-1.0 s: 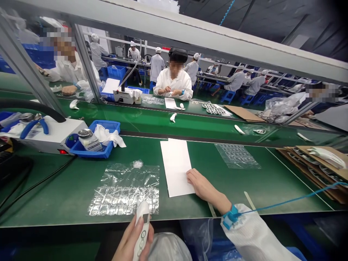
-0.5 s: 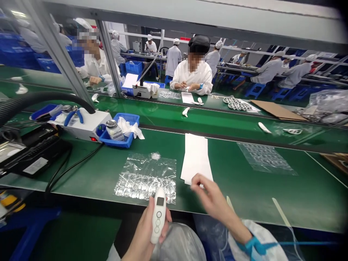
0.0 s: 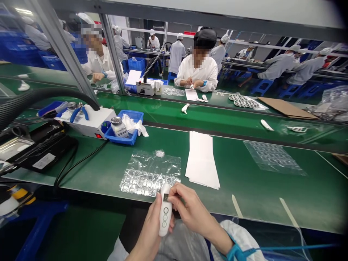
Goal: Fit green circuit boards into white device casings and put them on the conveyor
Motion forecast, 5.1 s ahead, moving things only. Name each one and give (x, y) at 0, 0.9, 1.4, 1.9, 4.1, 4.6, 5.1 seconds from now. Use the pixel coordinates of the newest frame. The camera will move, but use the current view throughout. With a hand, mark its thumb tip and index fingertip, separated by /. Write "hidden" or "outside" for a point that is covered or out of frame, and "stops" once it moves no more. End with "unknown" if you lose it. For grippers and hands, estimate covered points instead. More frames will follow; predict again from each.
white assembled thermometer: (165, 211) (168, 212) (166, 202) (142, 105) stops
white casing with green circuit board: (297, 129) (297, 129) (297, 129) (297, 129) (258, 111) (229, 106) (158, 182)
white front cover with display window: (266, 125) (266, 125) (266, 125) (266, 125) (239, 112) (226, 105) (174, 159)
right hand: (172, 196)/(173, 204) (171, 196)/(171, 204) (174, 188)/(170, 185) (189, 120)/(189, 118) (242, 119)/(245, 118) (225, 113)/(219, 120) (182, 165)/(173, 175)

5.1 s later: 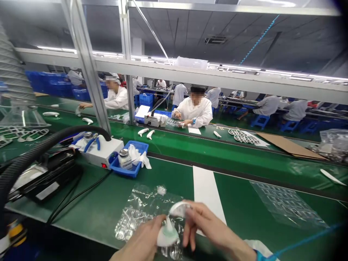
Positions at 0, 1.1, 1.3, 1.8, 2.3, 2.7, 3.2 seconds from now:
white casing with green circuit board: (168, 235) outside outside (59, 237) (62, 242) (84, 252) (93, 252)
white front cover with display window: (179, 210) outside outside (93, 228) (95, 229) (110, 244) (118, 239)
left hand: (167, 235)/(172, 223) outside (117, 241)/outside (120, 214)/(118, 219) (115, 216)/(113, 223) (124, 229)/(126, 225) (129, 222)/(123, 233)
right hand: (185, 210)/(176, 221) (143, 238)/(140, 247) (159, 186)/(161, 190) (175, 246)/(174, 242) (177, 231)/(177, 240) (176, 229)/(178, 239) (175, 248)/(173, 258)

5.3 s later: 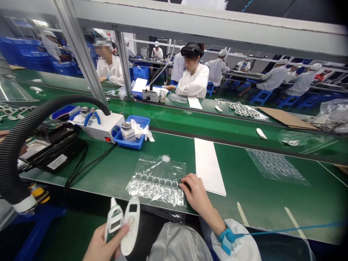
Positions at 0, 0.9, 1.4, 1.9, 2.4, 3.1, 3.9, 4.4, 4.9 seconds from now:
white casing with green circuit board: (114, 221) (150, 198) (148, 202) (74, 233) (34, 238) (48, 255) (99, 224) (156, 235) (187, 201)
white front cover with display window: (130, 225) (164, 205) (163, 207) (102, 215) (54, 224) (66, 235) (106, 224) (163, 237) (193, 202)
left hand: (131, 223)/(120, 246) (164, 203)/(161, 209) (162, 205)/(159, 214) (67, 230)/(87, 216) (21, 230)/(49, 228) (36, 244)/(66, 231) (110, 219)/(110, 207) unknown
right hand: (182, 182)/(182, 183) (170, 186)/(171, 193) (165, 193)/(171, 194) (93, 212)/(98, 214) (57, 203)/(50, 229) (69, 218)/(59, 243) (96, 241)/(96, 222) (167, 233)/(153, 222) (199, 177)/(194, 174)

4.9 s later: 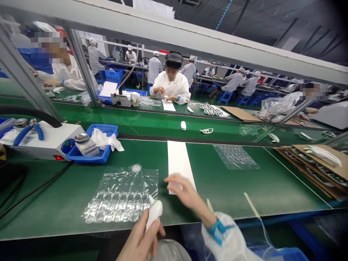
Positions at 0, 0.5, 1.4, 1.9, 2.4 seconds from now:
white casing with green circuit board: (153, 216) (165, 186) (149, 197) (147, 200) (141, 199)
white front cover with display window: (159, 216) (169, 189) (150, 196) (149, 200) (142, 199)
left hand: (160, 211)/(165, 214) (168, 181)/(170, 183) (149, 183)/(162, 197) (148, 184)/(161, 198) (154, 187)/(157, 199)
right hand: (167, 184)/(163, 182) (174, 162)/(174, 163) (157, 184)/(157, 188) (156, 183)/(156, 188) (150, 186)/(157, 185)

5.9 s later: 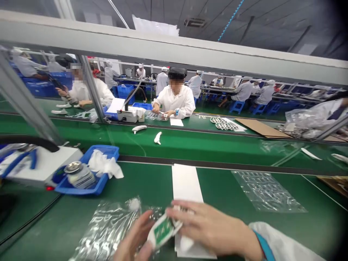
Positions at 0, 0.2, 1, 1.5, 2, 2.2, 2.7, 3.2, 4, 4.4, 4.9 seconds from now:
white casing with green circuit board: (164, 231) outside outside outside outside outside outside outside hidden hidden hidden
white front cover with display window: (186, 241) outside (105, 252) outside outside outside outside outside hidden hidden hidden
right hand: (191, 227)/(176, 229) outside (122, 231)/(122, 240) outside (142, 254)/(143, 259) outside outside outside outside outside outside

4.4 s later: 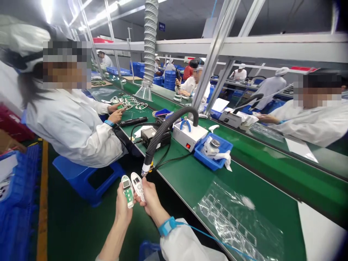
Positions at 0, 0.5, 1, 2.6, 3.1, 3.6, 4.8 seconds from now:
white casing with green circuit board: (127, 191) (128, 189) (140, 202) outside hidden hidden outside
white front cover with display window: (138, 186) (138, 187) (156, 199) outside hidden hidden outside
left hand: (126, 181)/(134, 186) (125, 182)/(134, 187) (138, 190)/(147, 194) unknown
right hand: (143, 174)/(137, 188) (143, 176)/(137, 187) (161, 189)/(151, 197) outside outside outside outside

